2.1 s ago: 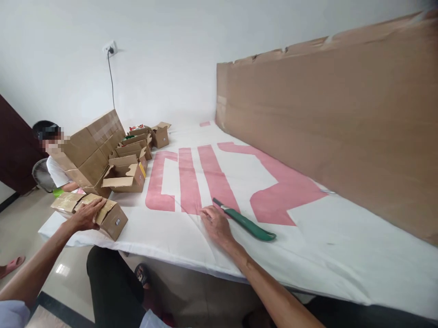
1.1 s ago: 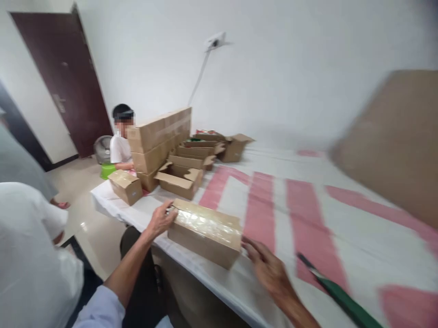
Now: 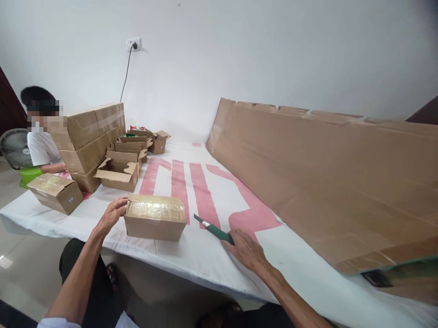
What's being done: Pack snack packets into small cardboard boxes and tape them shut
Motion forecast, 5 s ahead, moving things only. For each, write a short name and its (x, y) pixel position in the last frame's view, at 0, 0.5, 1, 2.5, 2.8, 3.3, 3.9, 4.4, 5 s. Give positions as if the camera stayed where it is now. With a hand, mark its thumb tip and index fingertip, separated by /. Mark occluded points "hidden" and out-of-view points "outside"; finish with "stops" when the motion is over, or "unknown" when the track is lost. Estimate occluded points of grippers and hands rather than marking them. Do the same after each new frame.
green-handled knife: (218, 232) (179, 198) (159, 195) (148, 192) (154, 194) (205, 199) (227, 228) (234, 232) (234, 232)
left hand: (129, 208)/(134, 205) (129, 206)/(133, 203) (131, 208)/(134, 203) (135, 211)/(138, 202) (131, 212)/(139, 199) (134, 209)/(140, 199) (134, 211)/(141, 199) (135, 215)/(139, 196) (137, 223)/(136, 191)
right hand: (224, 239)/(227, 241) (185, 203)/(185, 209) (164, 197)/(167, 203) (152, 191)/(159, 196) (157, 193)/(164, 198) (205, 198)/(211, 205) (232, 236)/(227, 227) (182, 216)/(178, 207) (175, 227)/(171, 192)

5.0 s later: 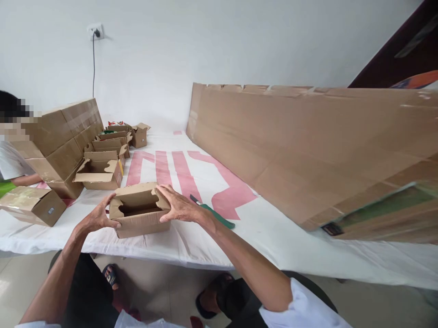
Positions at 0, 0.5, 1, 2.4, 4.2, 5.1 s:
small taped cardboard box: (140, 212) (142, 210) (143, 208) (143, 221) (142, 218) (145, 223)
green and white snack container: hidden (139, 220) (139, 220) (139, 220) (132, 236) (130, 212)
left hand: (121, 224)/(118, 192) (125, 223)/(118, 190) (143, 211)/(133, 222) (111, 202)/(112, 199) (117, 210)/(117, 213) (141, 209)/(136, 183)
right hand: (160, 221)/(152, 186) (160, 217)/(155, 188) (156, 203)/(151, 192) (173, 216)/(167, 199) (147, 220)/(143, 208) (139, 192)/(135, 188)

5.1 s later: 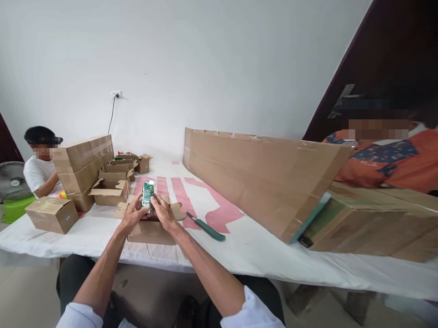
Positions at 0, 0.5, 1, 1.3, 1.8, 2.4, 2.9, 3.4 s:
green and white snack container: (148, 196) (147, 191) (148, 192) (146, 185) (145, 177) (147, 172) (146, 192) (112, 193)
left hand: (151, 207)/(146, 191) (148, 203)/(146, 193) (149, 205)/(147, 194) (147, 198)/(144, 187) (146, 190)/(143, 178) (147, 187)/(142, 172) (149, 201)/(150, 190) (117, 202)/(112, 192)
right hand: (149, 195)/(145, 195) (146, 198)/(145, 190) (145, 200)/(144, 192) (146, 195)/(143, 184) (147, 186)/(144, 172) (150, 183)/(148, 166) (148, 204)/(148, 186) (161, 223)/(157, 217)

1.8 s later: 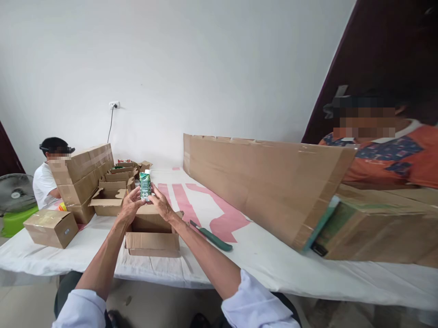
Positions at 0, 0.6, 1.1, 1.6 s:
green and white snack container: (145, 186) (146, 181) (146, 201) (112, 203)
left hand: (147, 200)/(143, 187) (147, 197)/(142, 181) (150, 211)/(150, 199) (117, 213)/(112, 203)
right hand: (147, 196)/(143, 181) (150, 192)/(147, 175) (149, 214)/(148, 195) (163, 234)/(159, 228)

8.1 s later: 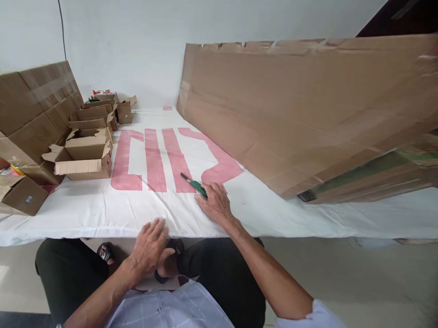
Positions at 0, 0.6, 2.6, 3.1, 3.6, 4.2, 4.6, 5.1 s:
small taped cardboard box: (21, 195) (21, 195) (5, 205) (62, 208) (109, 203) (114, 214) (116, 221) (116, 226)
green-handled knife: (197, 187) (199, 188) (195, 194) (195, 194) (192, 191) (190, 188) (173, 179) (157, 179)
left hand: (165, 241)/(163, 224) (138, 247)/(144, 226) (9, 197)/outside (64, 200)/(52, 192) (97, 207)/(94, 192) (92, 202)/(93, 193) (91, 203)/(92, 193) (91, 204)/(90, 196)
right hand: (197, 194)/(197, 187) (251, 203)/(252, 197) (194, 198)/(199, 202) (193, 199)/(200, 202) (192, 196)/(197, 198) (192, 194)/(198, 197) (172, 186)/(175, 193) (147, 194)/(153, 191)

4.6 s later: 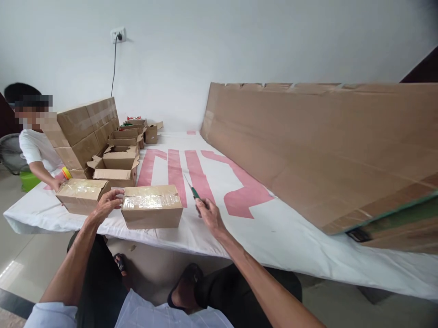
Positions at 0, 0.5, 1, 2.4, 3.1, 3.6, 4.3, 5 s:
green-handled knife: (196, 195) (181, 191) (182, 191) (151, 186) (147, 183) (150, 182) (152, 179) (146, 180)
left hand: (125, 201)/(125, 194) (125, 201)/(123, 195) (126, 205)/(126, 201) (129, 203)/(132, 196) (129, 203)/(131, 198) (129, 202)/(131, 196) (130, 202)/(129, 200) (131, 203)/(134, 193)
right hand: (196, 197)/(198, 206) (172, 200)/(177, 200) (173, 200)/(179, 200) (153, 193)/(159, 196) (149, 188)/(155, 190) (152, 187)/(160, 188) (155, 184)/(158, 187) (148, 185)/(152, 188)

